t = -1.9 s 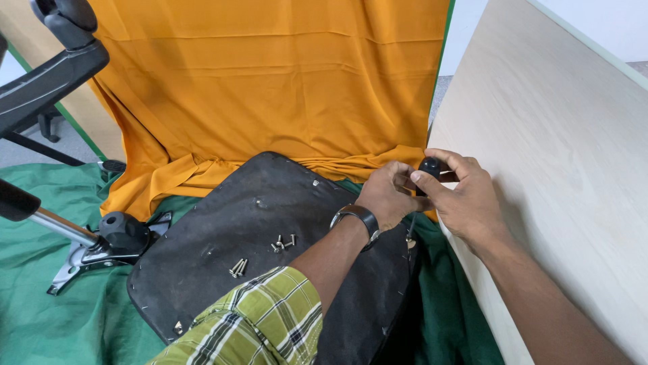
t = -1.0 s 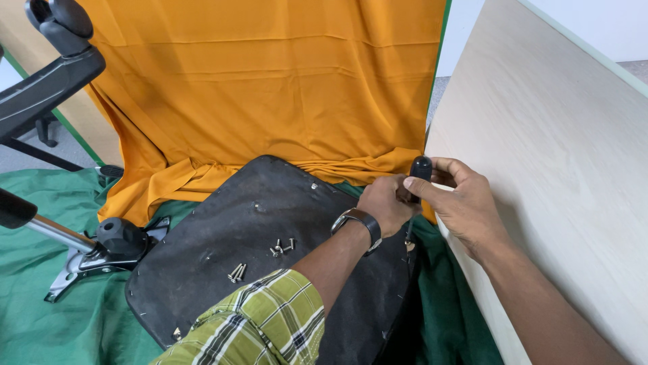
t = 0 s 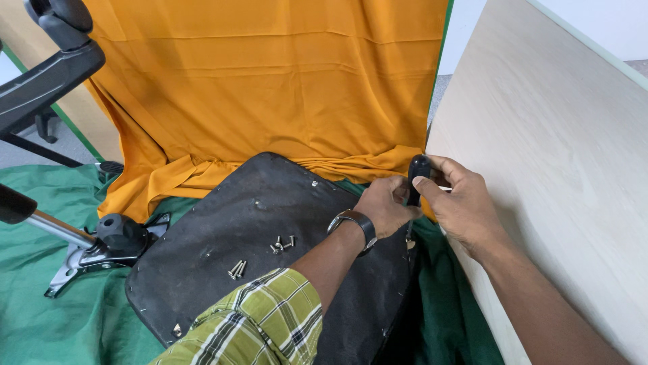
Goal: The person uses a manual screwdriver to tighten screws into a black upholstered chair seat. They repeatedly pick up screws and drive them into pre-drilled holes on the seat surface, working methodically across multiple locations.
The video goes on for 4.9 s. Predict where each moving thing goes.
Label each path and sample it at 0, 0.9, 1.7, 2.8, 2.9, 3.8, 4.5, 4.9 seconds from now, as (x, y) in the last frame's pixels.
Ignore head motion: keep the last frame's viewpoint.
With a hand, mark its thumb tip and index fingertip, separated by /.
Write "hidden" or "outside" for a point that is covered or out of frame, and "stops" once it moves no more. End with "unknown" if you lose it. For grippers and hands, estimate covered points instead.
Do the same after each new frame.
long silver screw: (408, 239) (408, 239) (408, 239) (408, 239) (408, 239) (408, 239) (404, 233) (391, 233)
left hand: (427, 213)/(416, 198) (417, 209)/(400, 199) (430, 208)/(410, 194) (433, 198)/(414, 188) (434, 197)/(413, 185) (429, 205)/(409, 197) (428, 197)/(410, 188) (405, 193)/(399, 186)
right hand: (414, 179)/(418, 161) (400, 186)/(418, 163) (410, 180)/(427, 169) (410, 173)/(428, 170) (409, 171)/(424, 171) (405, 180)/(421, 181) (405, 169)/(417, 171) (397, 165)/(409, 174)

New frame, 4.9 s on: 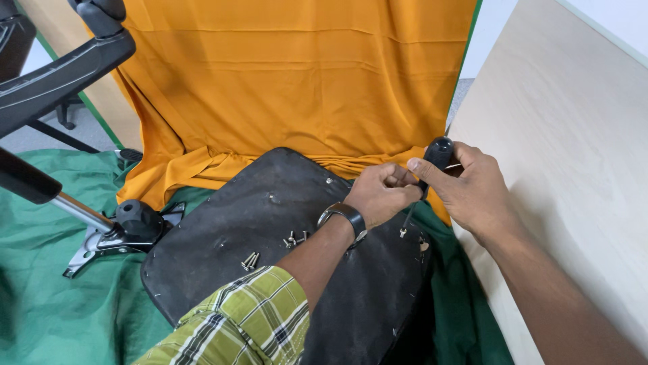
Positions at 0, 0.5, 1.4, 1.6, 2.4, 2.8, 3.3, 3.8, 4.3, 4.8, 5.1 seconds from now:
black-handled screwdriver: (426, 176) (393, 181) (341, 187) (332, 189) (301, 190) (281, 196) (261, 211) (270, 204) stops
long silver screw: (403, 233) (367, 242) (323, 251) (313, 252) (275, 251) (257, 253) (243, 263) (250, 255) (251, 248) (248, 240) (272, 255)
left hand: (420, 193)/(413, 186) (374, 210)/(373, 204) (325, 227)/(321, 222) (317, 229)/(314, 223) (277, 272)/(286, 243) (269, 301)/(268, 230) (267, 303)/(266, 237) (269, 290)/(267, 243) (274, 275)/(267, 241) (273, 275)/(266, 250) (278, 268)/(271, 252)
right hand: (413, 164)/(425, 173) (381, 165)/(396, 177) (327, 171)/(345, 184) (316, 173)/(335, 186) (289, 174)/(317, 191) (266, 182)/(298, 194) (246, 200)/(273, 212) (256, 196)/(281, 204) (257, 197)/(283, 206) (259, 189)/(283, 199) (260, 193)/(282, 200)

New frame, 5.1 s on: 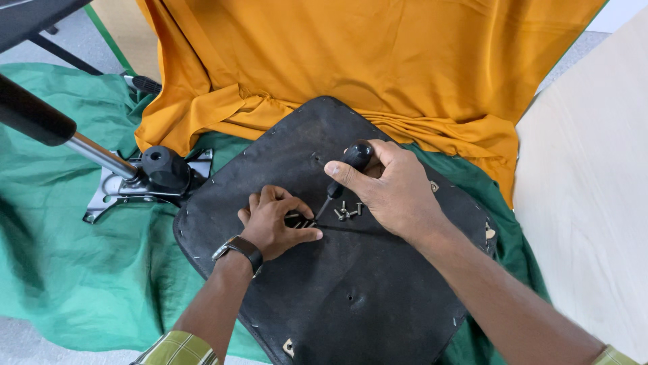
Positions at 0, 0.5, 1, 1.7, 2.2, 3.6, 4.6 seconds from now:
black-handled screwdriver: (340, 179) (345, 179) (379, 190) (464, 170) (490, 155) (486, 146) (481, 177)
long silver screw: (311, 224) hidden hidden (329, 224) stops
left hand: (319, 240)/(309, 220) (315, 235)/(309, 224) (354, 244)/(343, 205) (410, 226)/(405, 207) (425, 211)/(422, 175) (428, 214)/(416, 178) (415, 199)/(405, 178)
right hand: (328, 167)/(349, 175) (334, 165)/(355, 176) (355, 185)/(384, 181) (453, 165)/(475, 161) (482, 152)/(497, 147) (476, 147)/(494, 144) (473, 156)/(486, 165)

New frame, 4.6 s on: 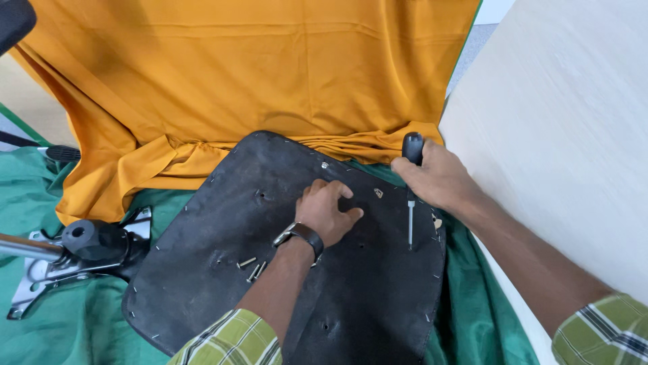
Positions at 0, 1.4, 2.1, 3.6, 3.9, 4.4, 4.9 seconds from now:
black-handled screwdriver: (412, 182) (417, 223) (420, 280) (407, 250) (406, 244) (410, 206) (402, 212)
left hand: (359, 214)/(347, 196) (277, 227)/(217, 182) (277, 233)/(246, 165) (363, 308)/(340, 205) (376, 289)/(373, 233) (382, 278)/(376, 242) (383, 273)/(380, 243)
right hand: (399, 165)/(415, 169) (385, 206)/(410, 197) (390, 258)/(418, 252) (382, 242)/(391, 239) (385, 238)/(398, 232) (395, 211)/(417, 199) (388, 213)/(408, 210)

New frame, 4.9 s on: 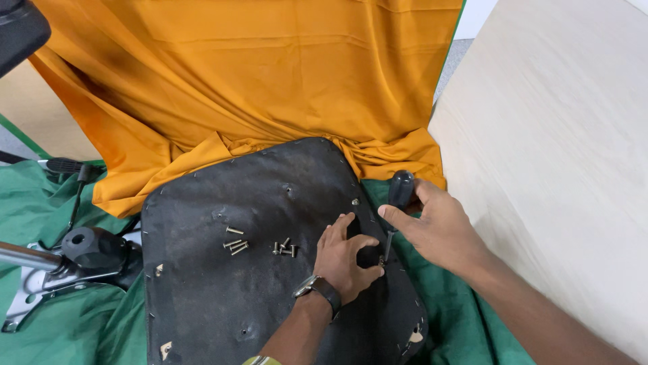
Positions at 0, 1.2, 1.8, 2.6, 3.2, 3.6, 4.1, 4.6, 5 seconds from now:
black-handled screwdriver: (396, 208) (390, 207) (392, 208) (395, 210) (388, 208) (388, 206) (383, 206) (389, 202) (399, 203)
left hand: (381, 271)/(376, 242) (381, 265)/(376, 262) stops
right hand: (382, 209)/(401, 207) (377, 209)/(389, 198) (379, 210)/(394, 201) (382, 207)/(395, 203) (376, 211)/(389, 201) (377, 209)/(391, 199) (368, 211)/(386, 204) (372, 206)/(407, 209) (383, 206)/(415, 217)

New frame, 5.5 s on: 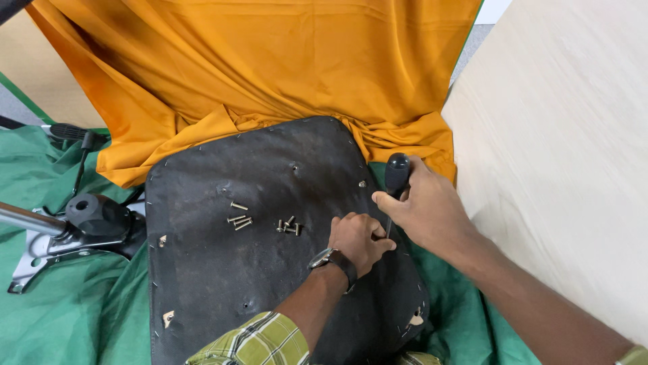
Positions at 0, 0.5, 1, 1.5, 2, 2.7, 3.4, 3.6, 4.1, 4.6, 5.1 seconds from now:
black-handled screwdriver: (394, 193) (396, 198) (404, 194) (413, 198) (411, 198) (401, 200) (415, 198) (427, 203) (416, 203) stops
left hand: (393, 246)/(381, 245) (390, 244)/(384, 243) (380, 250)/(379, 230) (410, 213)/(399, 190) (422, 220)/(397, 204) (403, 219)/(400, 195) (424, 221)/(403, 202) (426, 225)/(419, 208) (410, 222)/(420, 210) (407, 221)/(398, 207) (420, 225)/(405, 212)
right hand: (379, 199)/(402, 187) (390, 191)/(370, 167) (389, 185)/(421, 171) (408, 178)/(456, 188) (402, 180)/(454, 200) (406, 194)/(427, 182) (412, 178)/(463, 191) (431, 181)/(481, 206) (421, 198)/(416, 184) (408, 195)/(443, 190) (415, 188)/(457, 203)

